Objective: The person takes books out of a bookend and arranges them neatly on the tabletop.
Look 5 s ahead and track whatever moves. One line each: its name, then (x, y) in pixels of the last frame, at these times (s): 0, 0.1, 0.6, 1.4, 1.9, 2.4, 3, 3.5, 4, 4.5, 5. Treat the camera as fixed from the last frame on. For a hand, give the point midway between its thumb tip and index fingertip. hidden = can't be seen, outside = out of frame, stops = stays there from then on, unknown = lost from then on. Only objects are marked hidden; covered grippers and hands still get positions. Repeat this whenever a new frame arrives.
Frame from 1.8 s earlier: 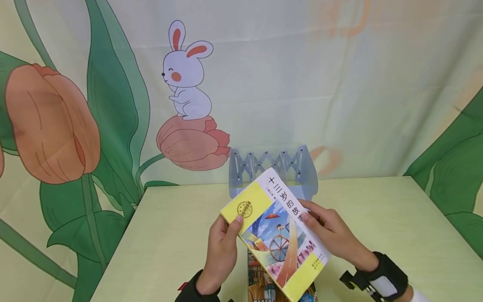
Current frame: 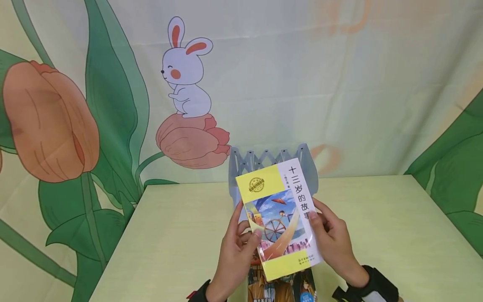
yellow and white illustrated paperback book: (277, 219) (277, 218) (280, 222) (281, 234) (281, 245) (281, 255) (281, 260) (281, 262) (280, 265) stops
left hand: (244, 207) (243, 207) (242, 206) (244, 212) (247, 219) (247, 229) (249, 235) (249, 238) (249, 240) stops
right hand: (296, 200) (296, 201) (295, 205) (294, 215) (294, 223) (292, 232) (293, 240) (290, 242) (290, 244) (289, 247) (288, 248)

